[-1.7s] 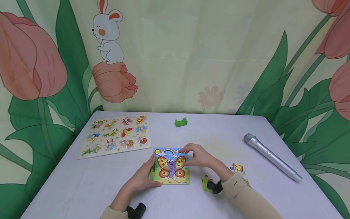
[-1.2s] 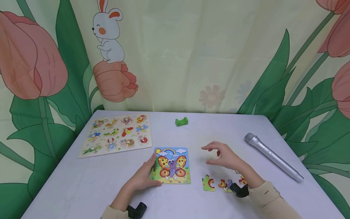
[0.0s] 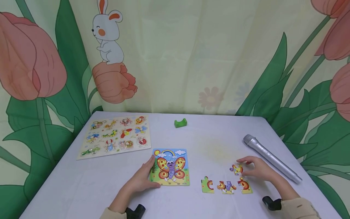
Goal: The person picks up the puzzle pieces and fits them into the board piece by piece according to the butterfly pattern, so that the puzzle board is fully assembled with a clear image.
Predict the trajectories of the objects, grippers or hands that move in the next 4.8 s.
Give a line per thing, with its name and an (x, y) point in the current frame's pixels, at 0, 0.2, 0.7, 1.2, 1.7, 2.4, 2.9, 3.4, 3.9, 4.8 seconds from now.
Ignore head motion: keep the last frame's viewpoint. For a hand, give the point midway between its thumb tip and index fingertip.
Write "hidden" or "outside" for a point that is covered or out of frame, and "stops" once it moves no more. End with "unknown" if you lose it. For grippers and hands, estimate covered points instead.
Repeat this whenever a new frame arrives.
puzzle piece with yellow spotted upper wing: (237, 170) (237, 169) (237, 169) (237, 170) (230, 166) (210, 163) (192, 163) (181, 164) stops
right hand: (241, 169) (241, 170) (242, 172) (241, 171) (235, 169) (213, 166) (194, 166) (183, 167) (181, 168) (181, 168)

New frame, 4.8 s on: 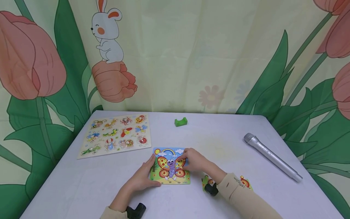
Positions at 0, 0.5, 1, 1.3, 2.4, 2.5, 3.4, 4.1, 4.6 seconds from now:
green corner puzzle piece: (206, 182) (206, 182) (206, 182) (206, 182) (206, 183) (205, 183) (170, 175) (159, 174) (159, 174)
right hand: (181, 167) (186, 164) (201, 171) (208, 180) (210, 185) (209, 184) (173, 177) (162, 177) (161, 177)

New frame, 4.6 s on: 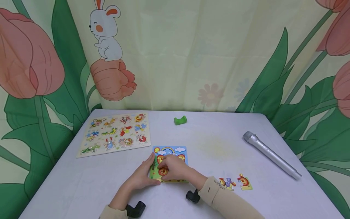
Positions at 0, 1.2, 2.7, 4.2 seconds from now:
puzzle piece with purple butterfly body: (227, 182) (227, 182) (227, 183) (211, 175)
right hand: (160, 175) (166, 175) (227, 183) (214, 178)

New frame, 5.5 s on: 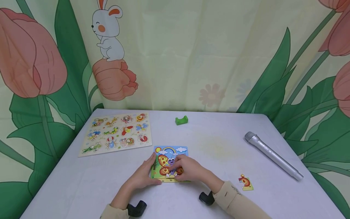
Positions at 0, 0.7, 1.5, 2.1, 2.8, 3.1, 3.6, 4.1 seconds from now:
right hand: (173, 176) (173, 177) (175, 174) (191, 169) (219, 172) (231, 178) (243, 183) (248, 186)

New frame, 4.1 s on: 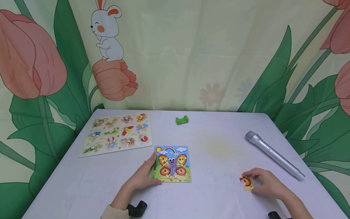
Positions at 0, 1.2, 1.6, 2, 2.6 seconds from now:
corner puzzle piece with red wing: (247, 183) (215, 171) (194, 171) (183, 172) (182, 173)
right hand: (249, 185) (217, 173) (197, 173) (187, 174) (184, 175)

